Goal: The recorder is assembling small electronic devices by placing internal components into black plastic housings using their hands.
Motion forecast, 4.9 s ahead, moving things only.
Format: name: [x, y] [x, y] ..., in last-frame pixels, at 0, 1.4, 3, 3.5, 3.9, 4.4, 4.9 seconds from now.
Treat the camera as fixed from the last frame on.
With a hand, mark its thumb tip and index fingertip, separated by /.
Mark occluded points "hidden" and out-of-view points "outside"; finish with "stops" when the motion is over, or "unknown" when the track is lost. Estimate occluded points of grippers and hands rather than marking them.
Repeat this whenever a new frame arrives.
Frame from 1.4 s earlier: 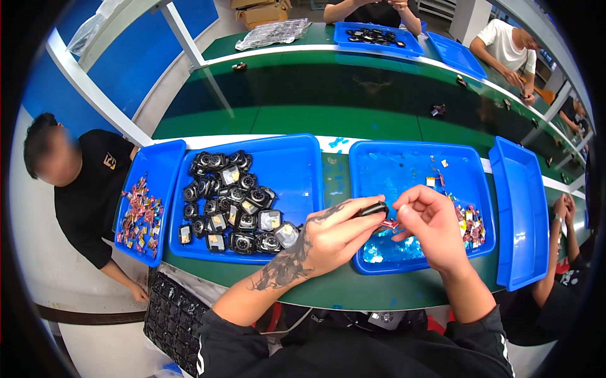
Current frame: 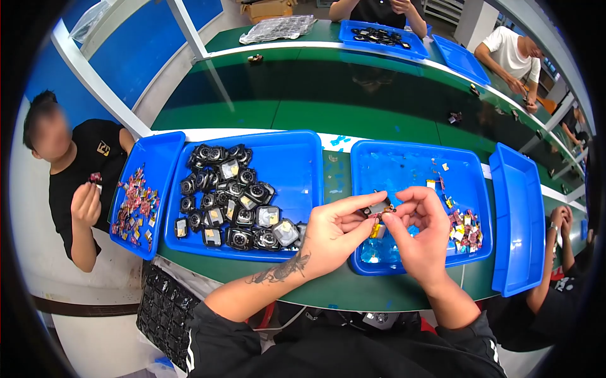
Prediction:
black plastic housing: [377, 207] [398, 118] [425, 160] stops
black plastic housing: hidden hidden hidden [362, 151] [391, 182] [388, 192] [376, 174]
right hand: [388, 216]/[401, 197] [402, 106]/[406, 107] [469, 192]/[469, 186] [463, 205]/[463, 201] [419, 198]/[423, 197] [409, 186]/[410, 188] [431, 177]/[423, 168]

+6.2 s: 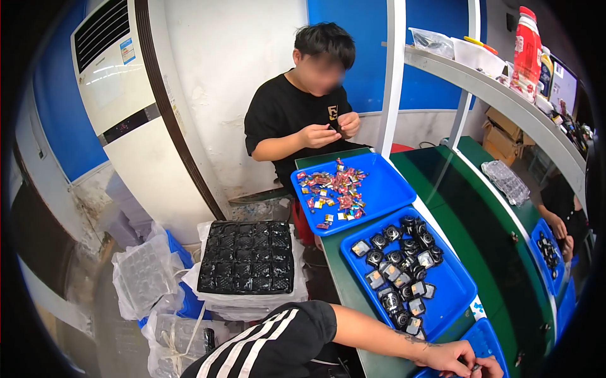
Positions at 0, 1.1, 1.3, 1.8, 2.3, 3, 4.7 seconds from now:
black plastic housing: [472, 367] [481, 342] [484, 347] [481, 351] [478, 357] [487, 340] [480, 349]
left hand: [468, 375]/outside [475, 350]/[489, 337] [472, 353]/[488, 339] [466, 358]/[484, 345] [467, 361]/[481, 350] [479, 342]/[494, 330] [472, 353]/[495, 327]
right hand: [476, 369]/[479, 362] [484, 353]/[490, 349] [480, 359]/[485, 357] [474, 360]/[479, 356] [473, 359]/[485, 367] [475, 357]/[483, 350] [475, 356]/[494, 344]

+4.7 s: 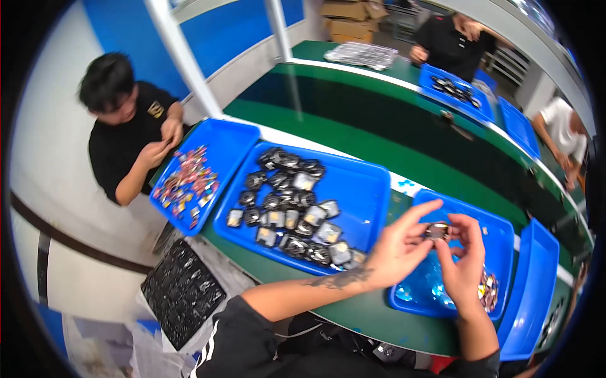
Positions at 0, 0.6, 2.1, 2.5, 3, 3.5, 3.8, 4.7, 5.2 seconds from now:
black plastic housing: [437, 232] [451, 173] [502, 199] stops
black plastic housing: hidden hidden [417, 226] [414, 243] [416, 236] [436, 237] [400, 222] [424, 230] [432, 234]
red circuit board with battery: [437, 235] [450, 170] [503, 201] stops
red circuit board with battery: hidden hidden [435, 246] [433, 254] [437, 250] [460, 246] [425, 245] [423, 254] [429, 261]
left hand: [430, 243]/[435, 202] [334, 215]/[329, 199] [431, 256]/[430, 249] [422, 258]/[427, 250] [426, 255]/[428, 247] [440, 241]/[446, 222] [410, 224]/[403, 210] [420, 239]/[430, 217] [424, 251]/[434, 224]
right hand: [438, 241]/[450, 218] [455, 175]/[466, 164] [444, 245]/[445, 238] [441, 252]/[439, 251] [447, 240]/[447, 240] [468, 237]/[468, 237] [427, 252]/[425, 247] [435, 247]/[440, 243] [435, 249]/[440, 244]

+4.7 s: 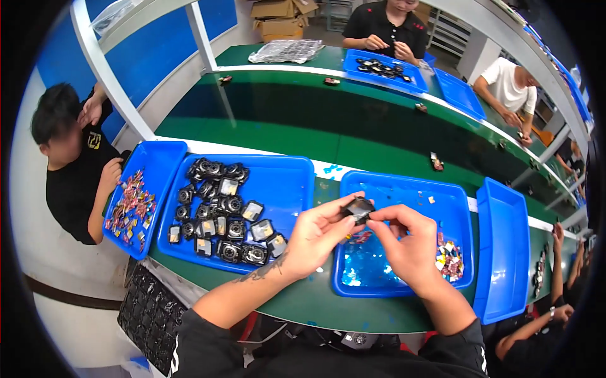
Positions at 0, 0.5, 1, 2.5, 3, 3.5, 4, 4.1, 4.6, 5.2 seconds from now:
black plastic housing: [358, 209] [365, 206] [366, 207] [354, 203] [354, 212] [357, 216] [346, 213] [341, 211] [331, 208] [398, 144]
red circuit board with battery: [361, 233] [367, 239] [367, 241] [364, 227] [364, 230] [362, 215] [360, 219] [359, 218] [363, 217] [402, 146]
left hand: [353, 219]/[362, 194] [361, 229]/[368, 201] [361, 232]/[372, 203] [351, 227]/[366, 209] [354, 226]/[362, 215] [364, 230]/[371, 227] [362, 233]/[370, 202] [363, 233]/[368, 194] [363, 225]/[356, 193] [356, 250]/[373, 235]
right hand: [373, 224]/[377, 219] [372, 226]/[376, 219] [372, 227]/[372, 219] [373, 225]/[375, 217] [376, 220]/[379, 219] [378, 226]/[383, 216] [375, 224]/[388, 206] [374, 223]/[389, 204] [371, 223]/[376, 198] [401, 152]/[409, 146]

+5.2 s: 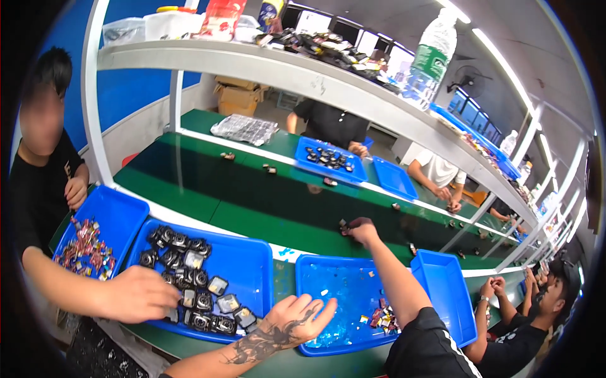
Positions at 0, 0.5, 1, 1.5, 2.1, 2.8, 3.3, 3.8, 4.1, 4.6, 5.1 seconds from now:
black plastic housing: [345, 228] [407, 241] stops
black plastic housing: hidden hidden [223, 285] [270, 261] [329, 294] [344, 302] [323, 280] [351, 295] [352, 296] [353, 296] [355, 301]
red circuit board with battery: hidden hidden [380, 293] [377, 289] [340, 304] [351, 312] [346, 308] [354, 310] [353, 313] [352, 312] [352, 318]
left hand: [318, 315]/[333, 302] [249, 274]/[242, 261] [218, 296]/[212, 267] [265, 259]/[259, 248] [336, 313]/[332, 307] [335, 317]/[337, 319] [307, 286]/[304, 274] [338, 311]/[340, 294] [337, 313]/[340, 296] [338, 314]/[343, 296] [335, 316]/[341, 300]
right hand: [342, 233]/[350, 227] [393, 243]/[394, 240] [384, 293]/[387, 288] [383, 285]/[384, 282] [341, 303]/[345, 301] [342, 314]/[336, 305] [335, 312]/[334, 306] [349, 306]/[353, 300] [348, 309]/[351, 305] [348, 310]/[350, 307] [344, 308]/[364, 303]

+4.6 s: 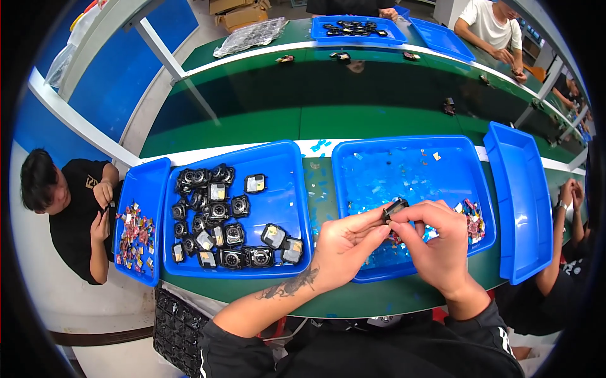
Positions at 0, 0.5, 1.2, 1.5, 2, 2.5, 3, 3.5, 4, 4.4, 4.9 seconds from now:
black plastic housing: [395, 210] [400, 219] [381, 209] [378, 216] [377, 202] [368, 207] [387, 132] [428, 119] stops
black plastic housing: hidden hidden hidden hidden hidden [288, 251] [288, 251] [280, 225] [369, 218] [351, 209] [349, 232]
red circuit board with battery: [394, 237] [395, 247] [389, 232] [390, 239] [391, 219] [382, 219] [386, 127] [429, 118] stops
left hand: [385, 231]/[392, 202] [382, 235]/[390, 209] [374, 227]/[386, 209] [372, 232]/[380, 218] [379, 229]/[387, 202] [376, 223]/[374, 187] [296, 222]/[292, 191] [283, 231]/[281, 219] [364, 218]/[367, 195] [354, 206]/[358, 192] [369, 230]/[375, 224]
right hand: [398, 225]/[399, 222] [391, 223]/[417, 215] [396, 224]/[393, 214] [398, 222]/[399, 219] [394, 220]/[407, 201] [386, 218]/[397, 191] [396, 131]/[394, 114] [424, 103]/[429, 95] [367, 228]/[367, 220] [450, 230]/[450, 222] [479, 202]/[473, 201]

